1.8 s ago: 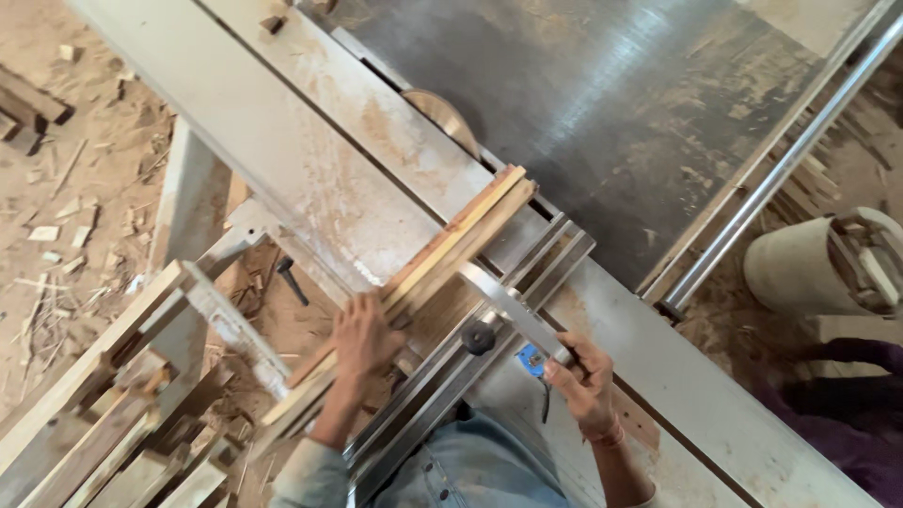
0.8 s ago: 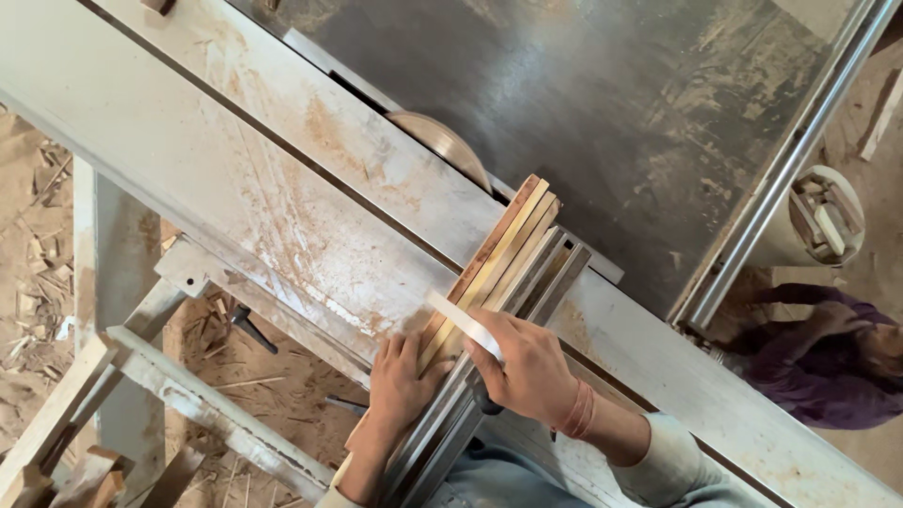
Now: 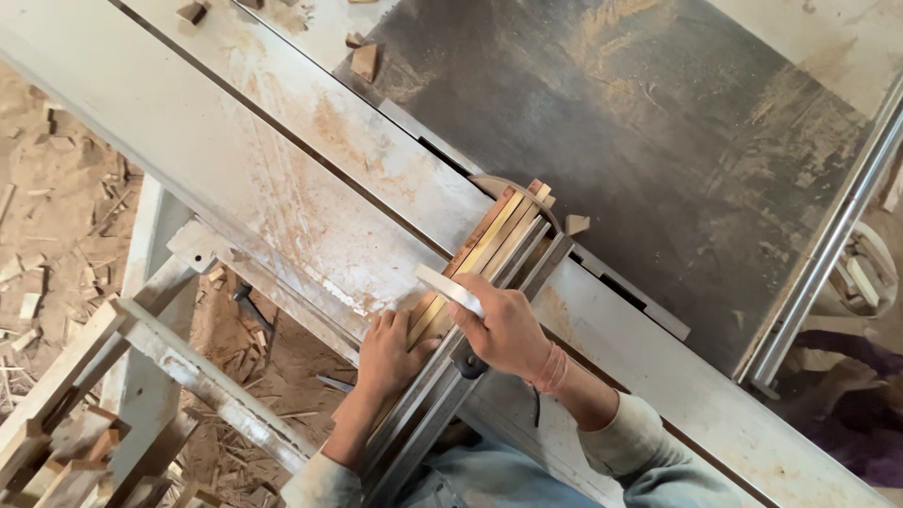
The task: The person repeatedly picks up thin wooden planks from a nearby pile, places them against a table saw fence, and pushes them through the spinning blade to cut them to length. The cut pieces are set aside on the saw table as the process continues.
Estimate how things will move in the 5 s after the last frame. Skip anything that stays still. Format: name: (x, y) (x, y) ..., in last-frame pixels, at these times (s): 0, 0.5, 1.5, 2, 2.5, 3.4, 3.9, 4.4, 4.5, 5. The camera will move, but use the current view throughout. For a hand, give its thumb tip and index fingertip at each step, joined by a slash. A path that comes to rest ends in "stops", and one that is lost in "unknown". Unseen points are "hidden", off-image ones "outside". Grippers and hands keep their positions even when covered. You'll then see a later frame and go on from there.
bundle of long thin wooden planks: (444, 299) (459, 322) (462, 286) (490, 415) (636, 258) (629, 244) (632, 245) (621, 233) stops
curved metal flip stop: (454, 292) (507, 327) (590, 400) stops
sliding saw table with crosscut fence: (477, 282) (504, 299) (602, 366) stops
left hand: (437, 344)/(409, 311) (460, 356)/(433, 306) (458, 384)/(427, 348) (613, 434)/(603, 380) (546, 391)/(569, 292) (579, 344)/(567, 302) (560, 355)/(555, 288) (540, 328)/(534, 285) (537, 325)/(530, 286) (545, 329)/(537, 296)
right hand: (451, 302)/(451, 282) (533, 360)/(529, 330) (612, 432)/(610, 401) (603, 387)/(657, 296) (693, 221)/(698, 170) (673, 208)/(635, 183) (666, 203)/(655, 192) (659, 192)/(652, 192) (653, 189)/(644, 187) (664, 200)/(652, 194)

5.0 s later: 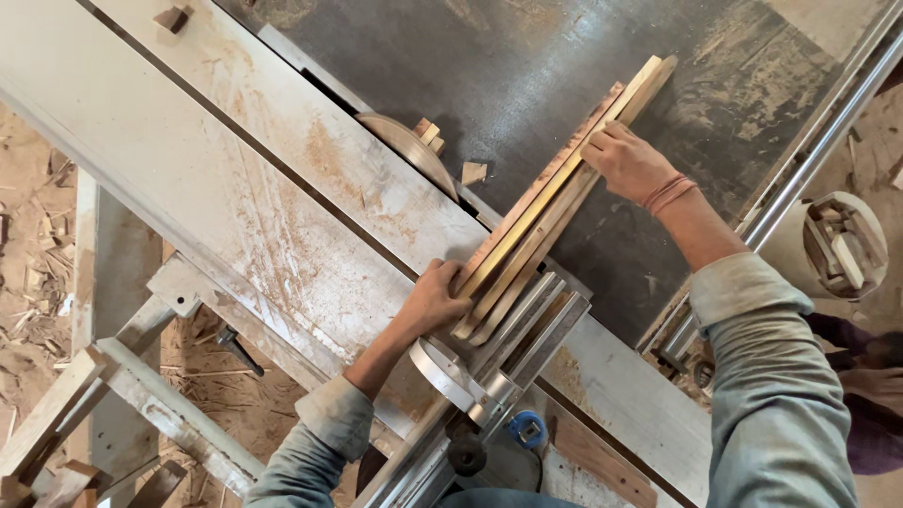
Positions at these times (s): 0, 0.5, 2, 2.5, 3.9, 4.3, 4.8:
bundle of long thin wooden planks: (555, 206) (562, 203) (548, 190) (554, 187) (542, 191) (541, 194) (556, 207)
left hand: (467, 302)/(465, 267) (486, 321)/(471, 293) (481, 327)/(461, 316) stops
right hand: (604, 166)/(591, 159) (637, 67)/(676, 46) (651, 96)/(683, 70) (665, 98)/(684, 91) (676, 73)/(701, 59) (677, 83)/(698, 67) (657, 146)/(626, 98)

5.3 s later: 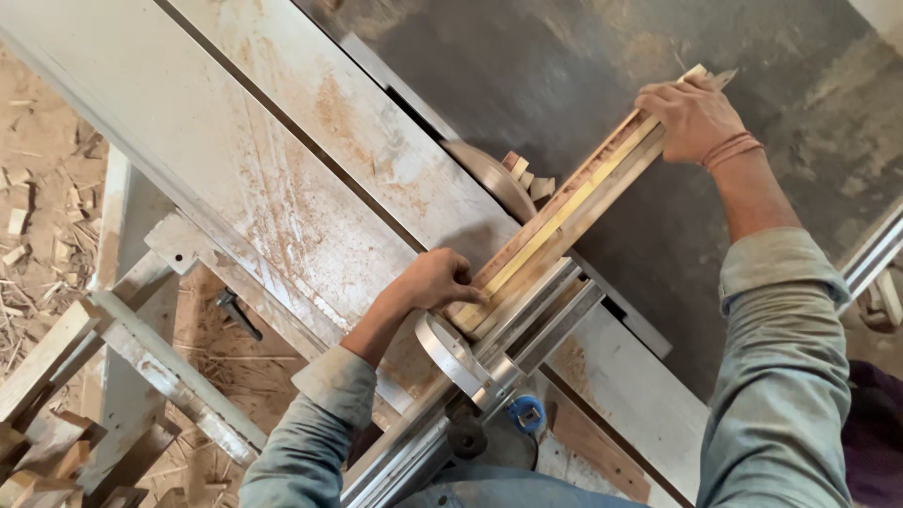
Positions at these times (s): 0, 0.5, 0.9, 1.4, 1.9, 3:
bundle of long thin wooden planks: (581, 200) (604, 129) (670, 107) (740, 210) (711, 165) (711, 165)
bundle of short cut wooden pieces: hidden (510, 268) (506, 268) (509, 274) (509, 275) (809, 310)
sliding saw table with crosscut fence: (501, 325) (500, 319) (499, 319) (501, 326) (495, 322) (489, 304)
left hand: (482, 301)/(457, 288) (483, 295)/(461, 283) (481, 294)/(460, 283) (483, 299)/(463, 284) (483, 298)/(475, 276) (426, 261)/(466, 275)
right hand: (664, 130)/(637, 101) (650, 132)/(653, 98) (682, 148)/(710, 100) (796, 194)/(782, 158) (702, 212)/(718, 191) (824, 287)/outside

